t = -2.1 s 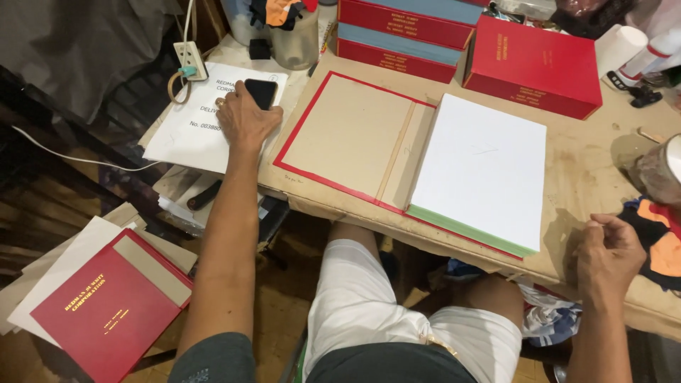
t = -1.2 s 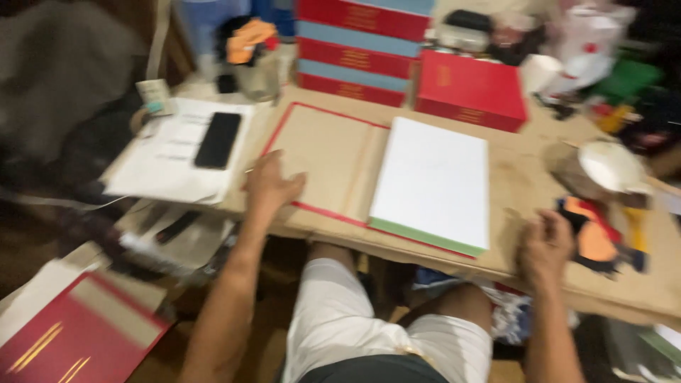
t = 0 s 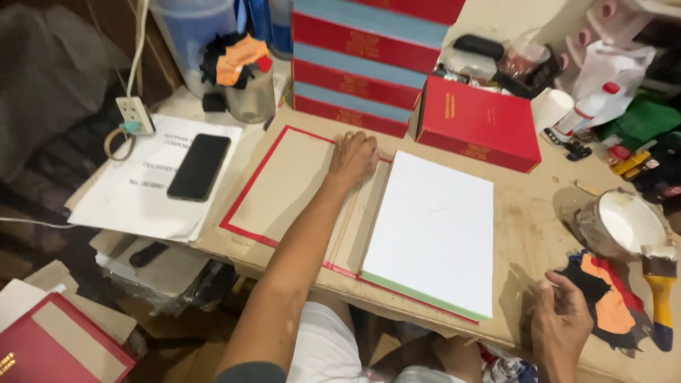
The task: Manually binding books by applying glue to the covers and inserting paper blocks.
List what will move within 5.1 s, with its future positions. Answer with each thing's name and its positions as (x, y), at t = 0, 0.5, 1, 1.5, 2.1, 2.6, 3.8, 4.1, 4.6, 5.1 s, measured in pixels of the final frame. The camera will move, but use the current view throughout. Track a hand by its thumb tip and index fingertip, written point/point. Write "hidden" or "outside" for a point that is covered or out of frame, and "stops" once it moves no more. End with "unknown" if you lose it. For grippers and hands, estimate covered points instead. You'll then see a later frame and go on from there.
red hardback book cover: (349, 211) (349, 211) (349, 211) (349, 211) (349, 211) (349, 211) (352, 235) (353, 237) (346, 233) (358, 226)
white paper block with green edges: (434, 231) (434, 231) (434, 231) (434, 231) (434, 231) (434, 231) (437, 252) (436, 251) (426, 250) (430, 241)
orange, black and red cloth pad: (609, 303) (609, 303) (609, 303) (609, 303) (609, 303) (609, 303) (609, 303) (609, 303) (582, 277) outside
left hand: (378, 152)/(371, 150) (381, 155)/(372, 156) (382, 169)/(369, 170) (357, 238)/(360, 221) (365, 268)/(365, 247) (380, 281)/(366, 259) (298, 279)/(306, 288) (299, 274)/(303, 285) (284, 267)/(290, 297) (317, 285)/(315, 290)
right hand: (546, 283)/(547, 278) (541, 281)/(543, 275) (538, 281)/(543, 272) (543, 288)/(537, 280) (537, 288)/(526, 283) (514, 287)/(509, 286) (509, 271)/(495, 272) (506, 271)/(493, 273) (650, 275)/(637, 269) outside

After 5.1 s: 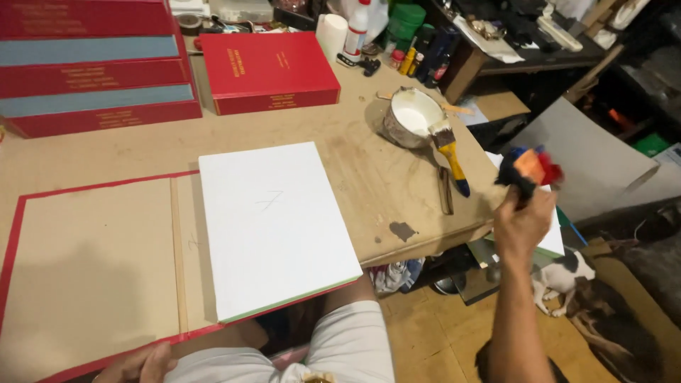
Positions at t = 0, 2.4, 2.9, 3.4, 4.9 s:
glue brush with yellow and blue handle: (450, 154) hidden hidden (451, 109) (453, 121)
orange, black and red cloth pad: (529, 170) (443, 190) stops
left hand: (162, 347)/(166, 351) (280, 309)/(273, 284) (291, 381)/outside (295, 366)/(303, 346) (293, 354)/(301, 342)

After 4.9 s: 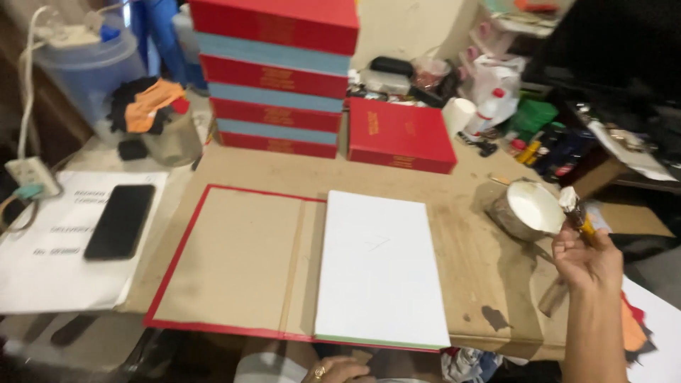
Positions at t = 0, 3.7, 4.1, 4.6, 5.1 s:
glue brush with yellow and blue handle: (581, 220) (344, 166) (345, 303) (332, 327) (345, 302)
right hand: (597, 229)/(585, 219) (341, 177)/(342, 171) (354, 310)/(337, 311) (331, 327)/(328, 314) (349, 300)/(341, 297)

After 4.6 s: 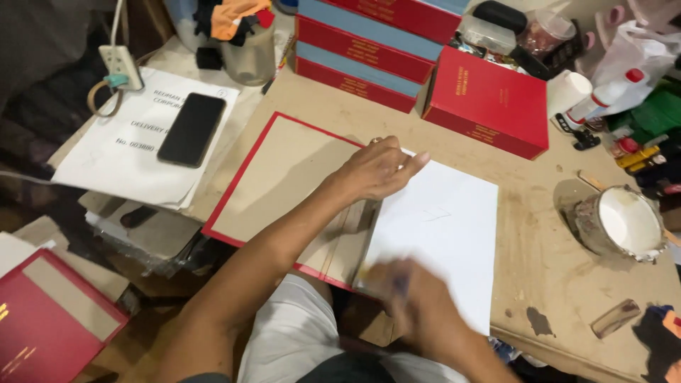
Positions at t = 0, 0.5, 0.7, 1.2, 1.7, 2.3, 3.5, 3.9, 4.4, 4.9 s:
glue brush with yellow and blue handle: (383, 281) (403, 262) (458, 246) (484, 264) (480, 314) (508, 323) (555, 333) (491, 283) (480, 242) (496, 178)
left hand: (423, 155)/(404, 180) (427, 163)/(405, 180) (426, 163)/(406, 177) (429, 163)/(403, 173) (434, 161)/(404, 173) (438, 162)/(406, 177) (441, 178)/(413, 176) (424, 324)/(408, 286) (431, 319)/(405, 281) (420, 293)/(408, 285)
right hand: (382, 281)/(382, 269) (409, 262)/(399, 256) (431, 252)/(438, 240) (462, 267)/(444, 262) (469, 306)/(452, 305) (492, 311)/(479, 311) (559, 323)/(534, 327) (480, 285)/(481, 272) (466, 243)/(468, 260) (494, 189)/(489, 197)

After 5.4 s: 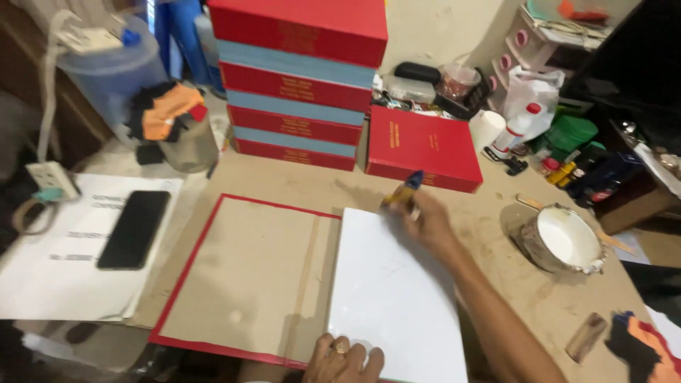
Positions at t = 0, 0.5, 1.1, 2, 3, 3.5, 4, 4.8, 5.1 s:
glue brush with yellow and blue handle: (401, 195) (365, 178) (355, 380) outside (452, 275) (499, 276) (552, 256) (610, 293) (598, 300)
left hand: (375, 357)/(366, 363) (386, 365)/(366, 363) (347, 249)/(348, 247) (377, 242)/(359, 245) (382, 242)/(359, 244) (375, 284)/(360, 256) (376, 306)/(378, 279) (393, 378)/(374, 332) (353, 305)/(342, 274)
right hand: (393, 210)/(390, 210) (358, 193)/(361, 182) (372, 377)/(372, 360) outside/(437, 382) (432, 275)/(429, 275) (470, 274)/(462, 268) (527, 257)/(526, 247) (617, 293)/(604, 290) (575, 281)/(552, 276)

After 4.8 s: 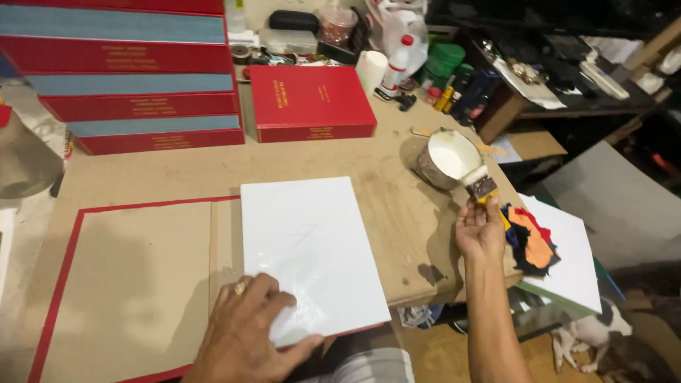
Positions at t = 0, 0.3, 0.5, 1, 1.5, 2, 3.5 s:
red hardback book cover: (218, 271) (218, 271) (218, 271) (218, 271) (218, 271) (222, 273) (238, 266)
left hand: (317, 341)/(290, 304) (259, 287)/(242, 259) (249, 293)/(241, 266) (244, 287)/(240, 270) (231, 285)/(227, 256) (100, 269)/(52, 262) (101, 225)/(129, 219)
right hand: (495, 196)/(486, 196) (465, 195)/(449, 196) (419, 253)/(405, 256) (395, 260)/(371, 285) (383, 220)/(357, 238) (379, 230)/(356, 238) (375, 245)/(357, 246)

